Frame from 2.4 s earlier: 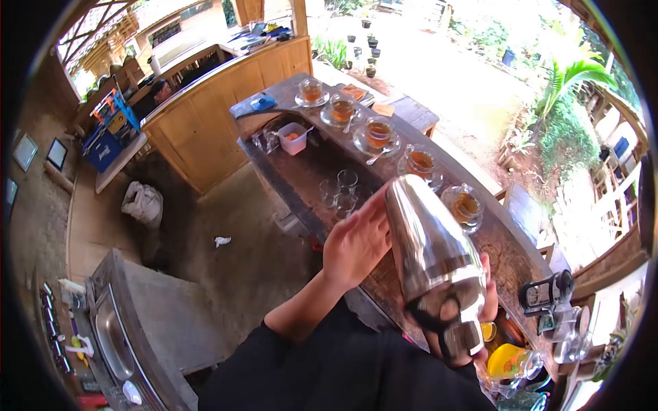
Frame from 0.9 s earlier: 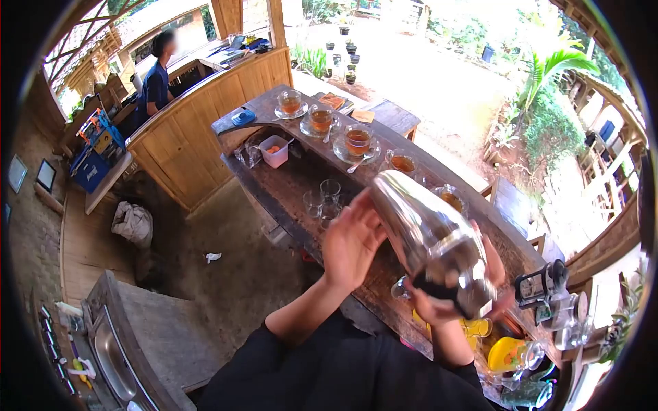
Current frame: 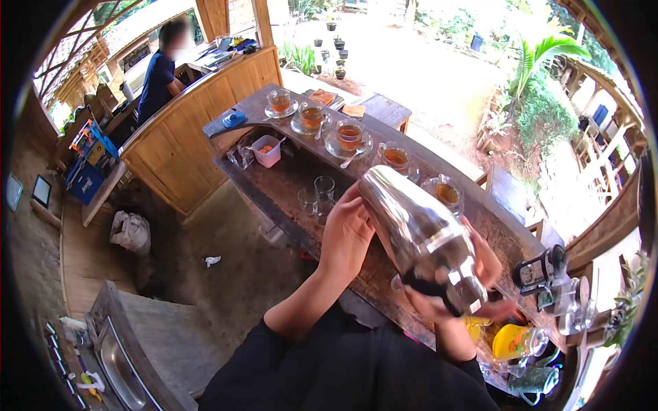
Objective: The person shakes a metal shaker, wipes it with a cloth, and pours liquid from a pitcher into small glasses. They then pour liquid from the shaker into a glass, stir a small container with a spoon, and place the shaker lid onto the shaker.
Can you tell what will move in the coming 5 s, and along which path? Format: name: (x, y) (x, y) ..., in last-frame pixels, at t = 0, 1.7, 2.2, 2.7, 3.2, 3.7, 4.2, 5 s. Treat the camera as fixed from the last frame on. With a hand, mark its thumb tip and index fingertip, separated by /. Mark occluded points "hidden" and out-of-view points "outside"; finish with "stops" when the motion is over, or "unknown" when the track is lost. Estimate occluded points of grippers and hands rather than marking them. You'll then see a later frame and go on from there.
stainless steel cocktail shaker: (419, 234) (425, 241) (445, 275) (458, 287) (446, 270) (442, 261) (450, 266) (440, 346)
left hand: (358, 205)/(379, 179) (350, 207)/(383, 183) (354, 223)/(401, 196) (363, 233)/(403, 208) (361, 223)/(396, 198) (358, 220)/(390, 196) (369, 232)/(392, 204) (368, 303)/(400, 275)
right hand: (438, 288)/(469, 247) (405, 287)/(500, 285) (474, 292)/(491, 253) (465, 319)/(505, 294) (457, 312)/(496, 277) (430, 301)/(501, 269) (415, 310)/(504, 273) (406, 366)/(477, 408)

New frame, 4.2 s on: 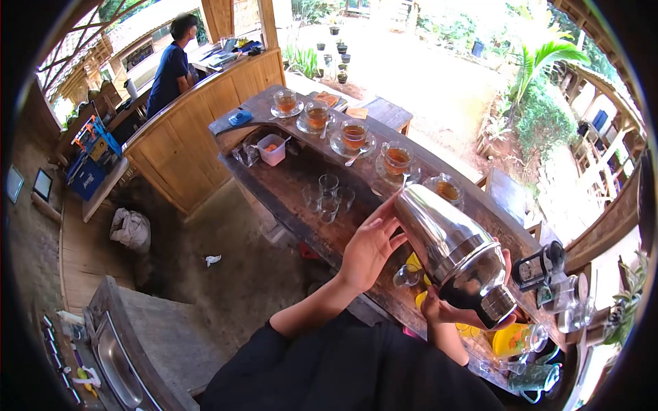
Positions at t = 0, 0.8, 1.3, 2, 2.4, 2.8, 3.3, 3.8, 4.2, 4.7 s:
stainless steel cocktail shaker: (453, 250) (446, 327) (293, 342) (290, 354) (351, 349) (436, 275) (456, 250) (458, 248) (441, 225) (474, 264)
left hand: (377, 218)/(398, 194) (376, 286)/(405, 262) (235, 307)/(266, 286) (225, 295)/(260, 271) (290, 281)/(310, 252) (378, 243)/(389, 222) (386, 200)/(407, 183) (384, 197)/(405, 180) (394, 197)/(405, 185) (417, 221)/(434, 201)
right hand: (421, 292)/(504, 257) (414, 348)/(485, 391) (279, 362)/(306, 402) (272, 390)/(353, 397) (321, 355)/(398, 337) (415, 316)/(496, 286) (448, 262)/(504, 234) (448, 250)/(488, 216) (423, 264)/(495, 247) (449, 276)/(510, 243)

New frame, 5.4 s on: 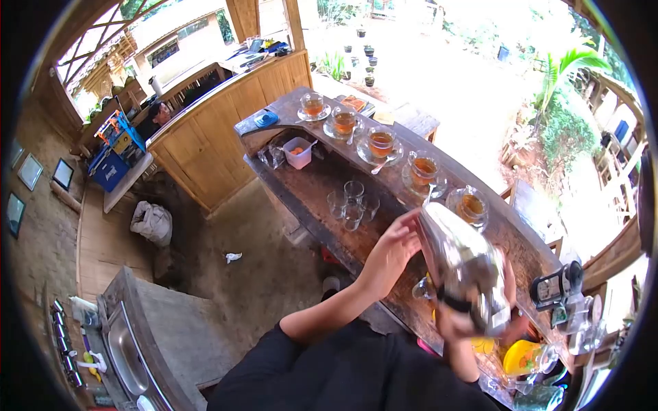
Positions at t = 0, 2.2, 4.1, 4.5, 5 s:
stainless steel cocktail shaker: (464, 265) (488, 271) (413, 193) (436, 163) (422, 179)
left hand: (406, 228)/(425, 210) (429, 222)/(450, 207) (398, 123)/(436, 138) (404, 126)/(440, 139) (405, 129)/(446, 144)
right hand: (434, 294)/(510, 271) (465, 298)/(537, 280) (411, 205)/(453, 226) (401, 182)/(463, 187) (395, 171)/(438, 213)

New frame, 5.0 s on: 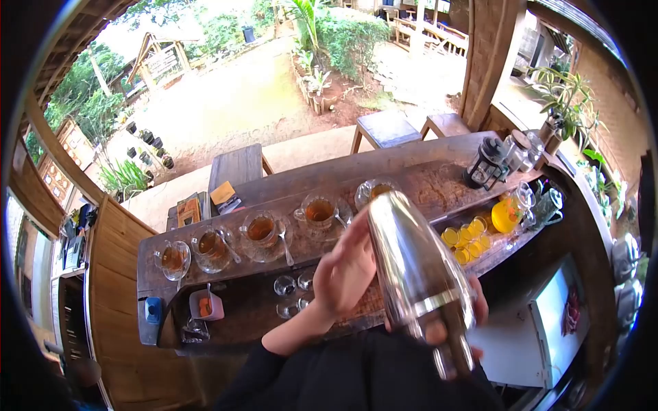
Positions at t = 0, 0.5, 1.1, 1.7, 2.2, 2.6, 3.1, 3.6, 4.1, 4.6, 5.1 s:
stainless steel cocktail shaker: (422, 275) (453, 247) (505, 240) (509, 220) (509, 208) (525, 219) (520, 219) (504, 199) (518, 227) (537, 220) (527, 231)
left hand: (339, 242)/(369, 203) (389, 234)/(405, 199) (446, 226)/(454, 191) (468, 205)/(465, 187) (454, 193)/(466, 181) (473, 187)/(485, 178) (468, 200)/(479, 188) (449, 193)/(455, 182) (468, 193)/(479, 181) (498, 201)/(494, 180) (494, 198)/(494, 181)
right hand: (399, 298)/(477, 291) (447, 286)/(495, 251) (519, 229)/(555, 267) (500, 222)/(533, 221) (506, 221)/(532, 197) (529, 233)/(532, 205) (516, 219)/(547, 213) (511, 218)/(553, 197) (518, 241)/(545, 226) (543, 224)/(540, 200) (552, 234)/(527, 217)

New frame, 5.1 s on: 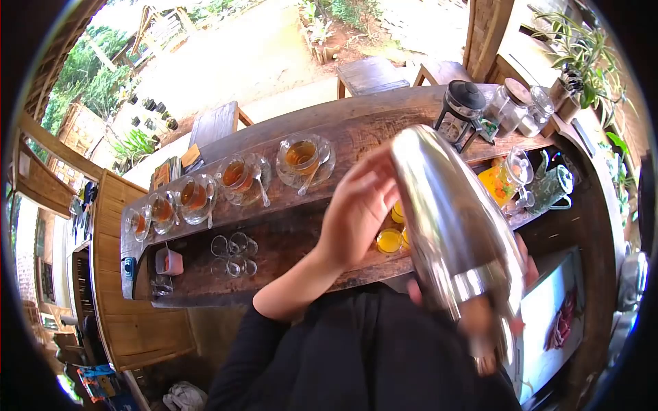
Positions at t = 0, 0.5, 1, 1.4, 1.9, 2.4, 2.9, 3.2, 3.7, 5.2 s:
stainless steel cocktail shaker: (458, 238) (457, 225) (413, 164) (464, 194) (431, 155) (481, 220) (422, 152) (410, 159) (445, 226) (232, 356)
left hand: (368, 174)/(395, 143) (357, 170)/(384, 139) (346, 151)/(373, 129) (340, 145)/(392, 127) (330, 136)/(386, 125) (343, 148)/(399, 138) (324, 142)/(368, 128) (319, 141)/(361, 132) (339, 160)/(378, 140) (135, 296)/(167, 242)
right hand: (516, 253)/(484, 207) (424, 256)/(524, 258) (410, 209)/(486, 169) (443, 230)/(530, 207) (426, 205)/(509, 176) (442, 230)/(505, 173) (410, 206)/(495, 163) (396, 215)/(465, 172) (395, 276)/(479, 204) (228, 325)/(261, 301)

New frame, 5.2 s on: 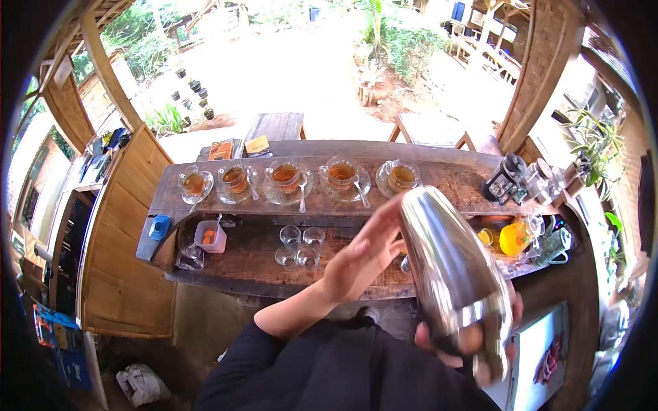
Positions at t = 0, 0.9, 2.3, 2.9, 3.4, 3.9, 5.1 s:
stainless steel cocktail shaker: (456, 277) (429, 319) (404, 257) (432, 274) (450, 332) (424, 270) (430, 294)
left hand: (362, 225)/(403, 189) (347, 227)/(392, 211) (343, 221)/(380, 207) (356, 232)/(396, 217) (355, 268)/(405, 243) (355, 242)/(397, 224) (367, 244)/(405, 237)
right hand: (410, 275)/(473, 238) (387, 336)/(466, 275) (394, 307)/(450, 269) (404, 303)/(476, 270) (395, 356)/(491, 306) (380, 319)/(438, 287) (400, 324)/(485, 310)

